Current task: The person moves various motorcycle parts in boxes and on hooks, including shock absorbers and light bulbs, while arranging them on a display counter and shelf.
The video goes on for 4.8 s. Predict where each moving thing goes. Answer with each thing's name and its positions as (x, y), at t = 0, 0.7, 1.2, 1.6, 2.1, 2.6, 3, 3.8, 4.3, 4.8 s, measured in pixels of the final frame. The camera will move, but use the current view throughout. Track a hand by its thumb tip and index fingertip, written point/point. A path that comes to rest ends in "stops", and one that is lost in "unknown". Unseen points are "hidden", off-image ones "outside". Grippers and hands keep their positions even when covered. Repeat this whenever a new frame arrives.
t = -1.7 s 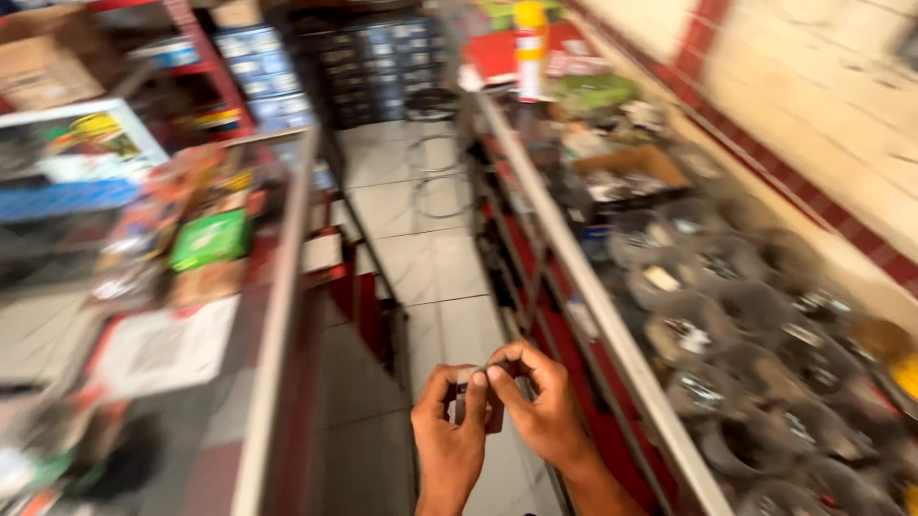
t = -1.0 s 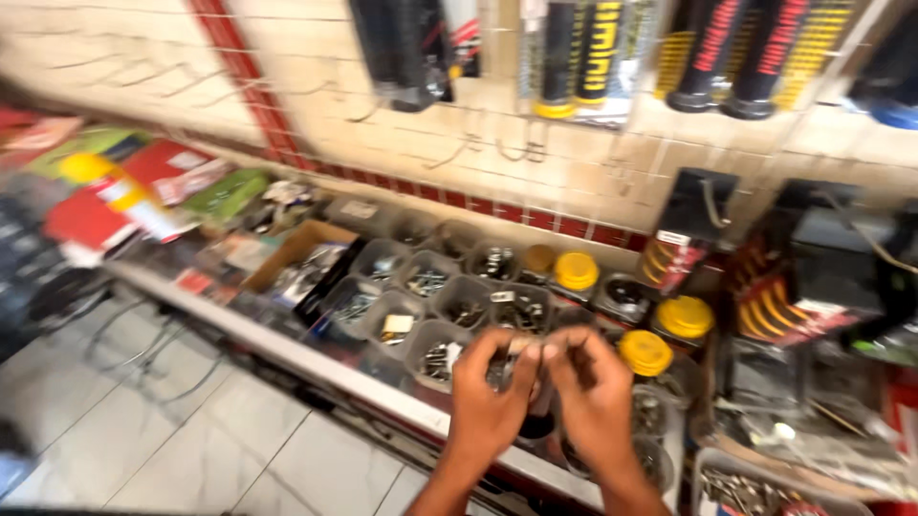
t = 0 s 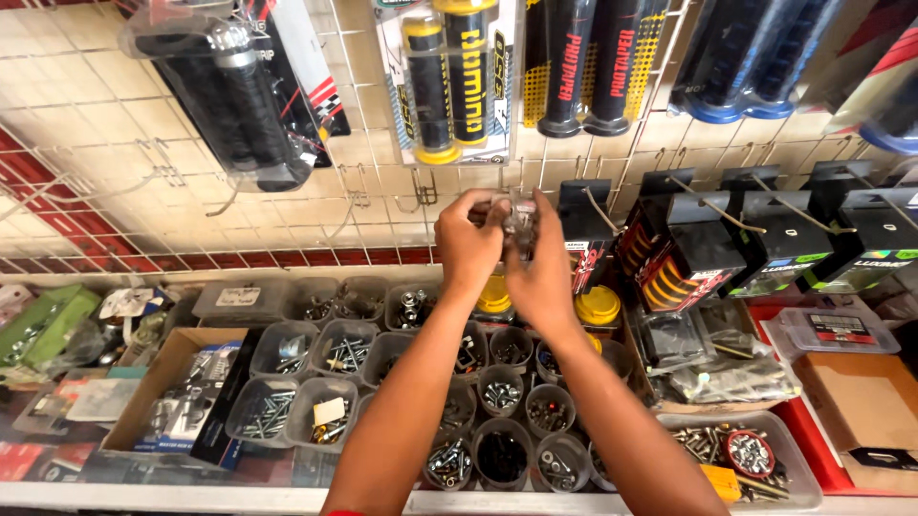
small clear bulb blister pack: (522, 229) (509, 206) (507, 196) stops
left hand: (505, 203)/(498, 197) (499, 198)/(487, 194) (487, 231)/(472, 214) (455, 363)/(435, 335) outside unknown
right hand: (513, 244)/(539, 194) (496, 272)/(513, 203) (495, 286)/(521, 220) (479, 387)/(477, 322) outside unknown

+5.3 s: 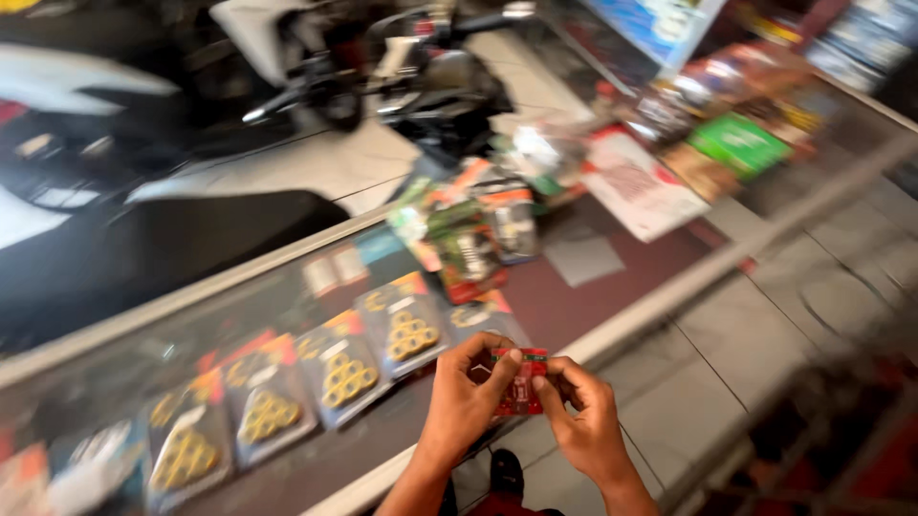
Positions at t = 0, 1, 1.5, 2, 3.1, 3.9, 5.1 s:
small red bulb pack: (519, 381) outside outside hidden hidden hidden hidden
left hand: (515, 355)/(515, 356) outside outside unknown
right hand: (538, 380)/(526, 378) outside outside unknown

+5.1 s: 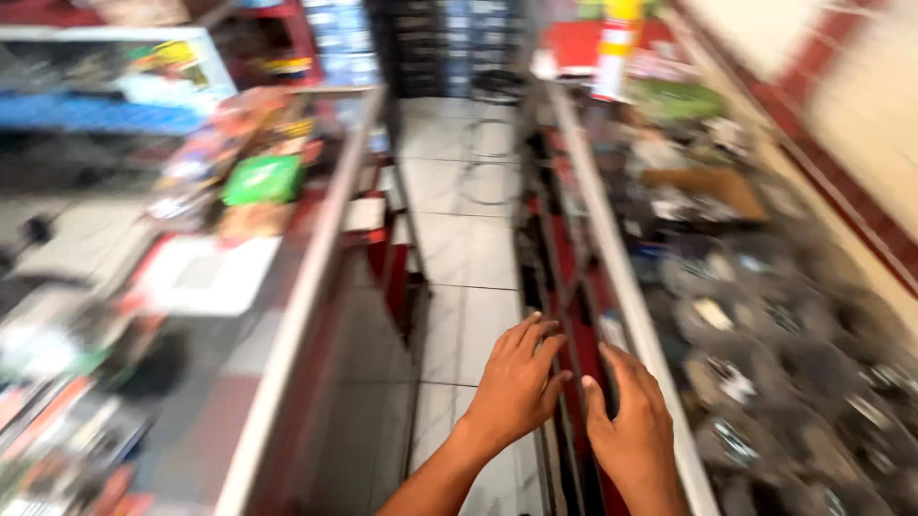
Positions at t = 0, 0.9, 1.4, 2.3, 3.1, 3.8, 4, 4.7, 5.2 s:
green LED bulb pack: hidden outside (40, 444) (59, 385) (305, 386) (600, 354) (709, 362) outside outside
left hand: (565, 376)/(565, 338) outside/(121, 510) (110, 437)/(15, 474) (119, 409)/(47, 413) (300, 399)/(291, 366) (585, 321)/(584, 328) (689, 332)/(686, 337) outside outside
right hand: (589, 379)/(605, 344) (209, 472)/(199, 438) (127, 427)/(113, 385) (130, 384)/(125, 352) (355, 364)/(334, 325) (605, 346)/(604, 334) (704, 358)/(699, 356) outside outside

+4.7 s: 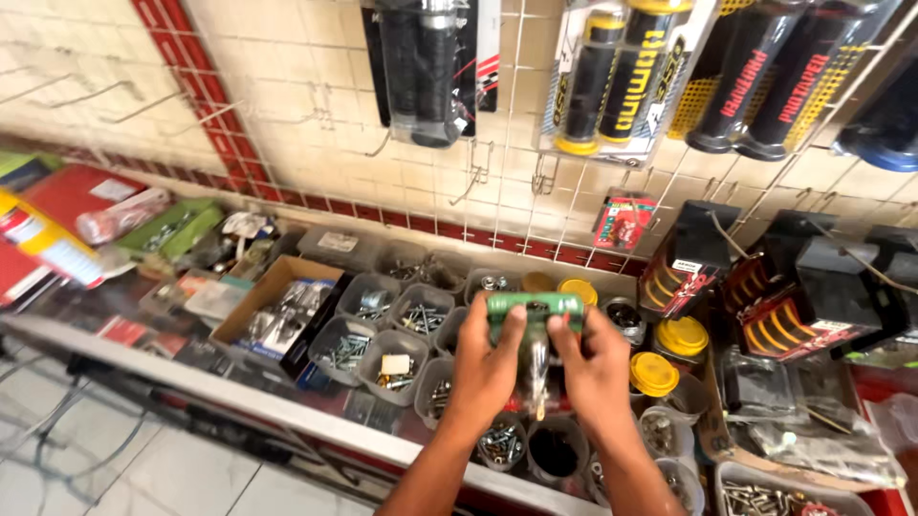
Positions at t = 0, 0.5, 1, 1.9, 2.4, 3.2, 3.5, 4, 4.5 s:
green LED bulb pack: (535, 348) (508, 209) (518, 200) (517, 181) (522, 185) (541, 213) (541, 213) hidden hidden
left hand: (519, 307)/(518, 304) (505, 159)/(512, 155) (522, 174)/(505, 161) (523, 167)/(500, 156) (522, 178)/(498, 158) (456, 366)/(451, 327) (378, 440)/(356, 403) outside unknown
right hand: (553, 321)/(548, 318) (545, 179)/(537, 174) (546, 189)/(557, 191) (546, 192)/(564, 158) (539, 217)/(565, 165) (473, 379)/(471, 331) (390, 440)/(377, 392) outside outside

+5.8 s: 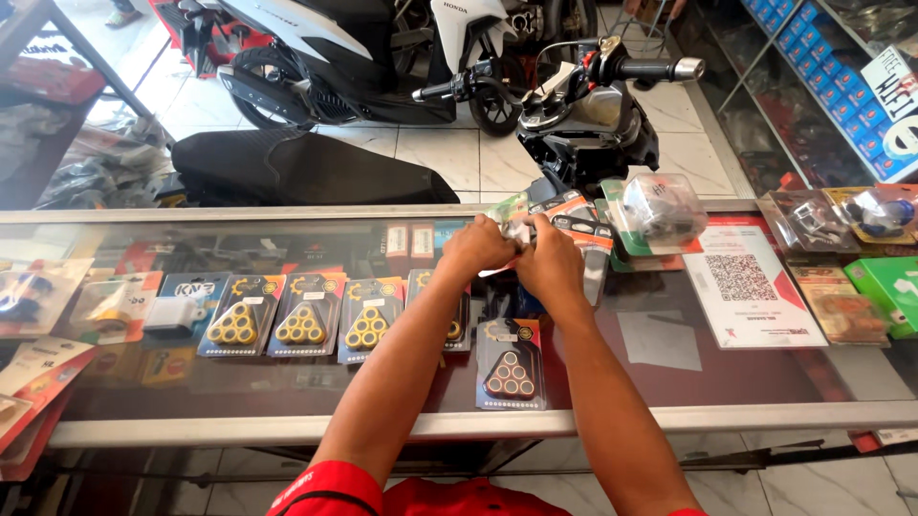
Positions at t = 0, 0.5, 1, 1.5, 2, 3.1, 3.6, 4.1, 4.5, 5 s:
green LED bulb pack: (509, 234) (555, 230) (618, 406) outside outside outside hidden hidden hidden hidden
left hand: (522, 247)/(485, 228) (533, 222)/(509, 219) (621, 371)/(599, 360) outside outside unknown
right hand: (521, 243)/(526, 221) (577, 272)/(590, 230) (643, 438)/(656, 405) outside outside outside unknown

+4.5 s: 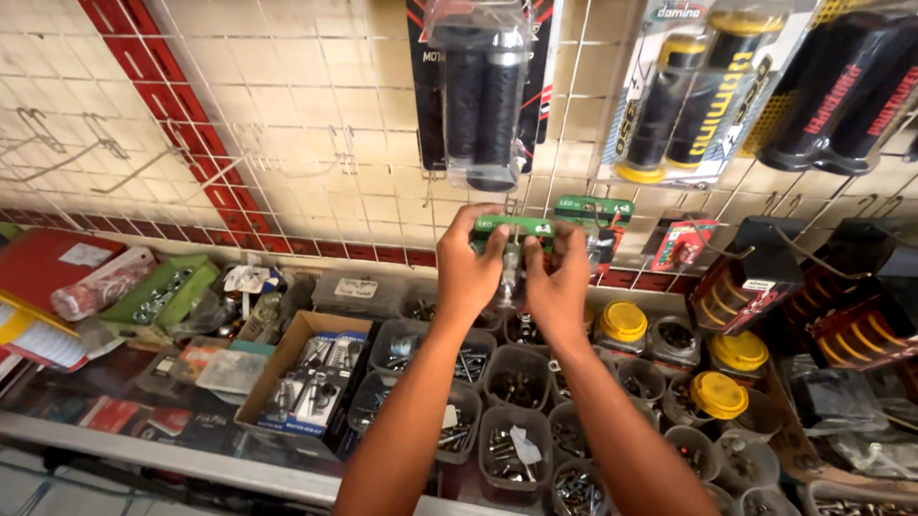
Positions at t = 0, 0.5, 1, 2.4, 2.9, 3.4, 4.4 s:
green LED bulb pack: (511, 258) (510, 225) (517, 225) (544, 249) (544, 249) hidden hidden
left hand: (504, 227)/(497, 209) (505, 195)/(480, 184) (508, 196)/(484, 182) (497, 400)/(480, 366) outside outside unknown
right hand: (529, 238)/(547, 224) (515, 244)/(548, 193) (505, 261)/(534, 199) (515, 431)/(502, 366) outside outside unknown

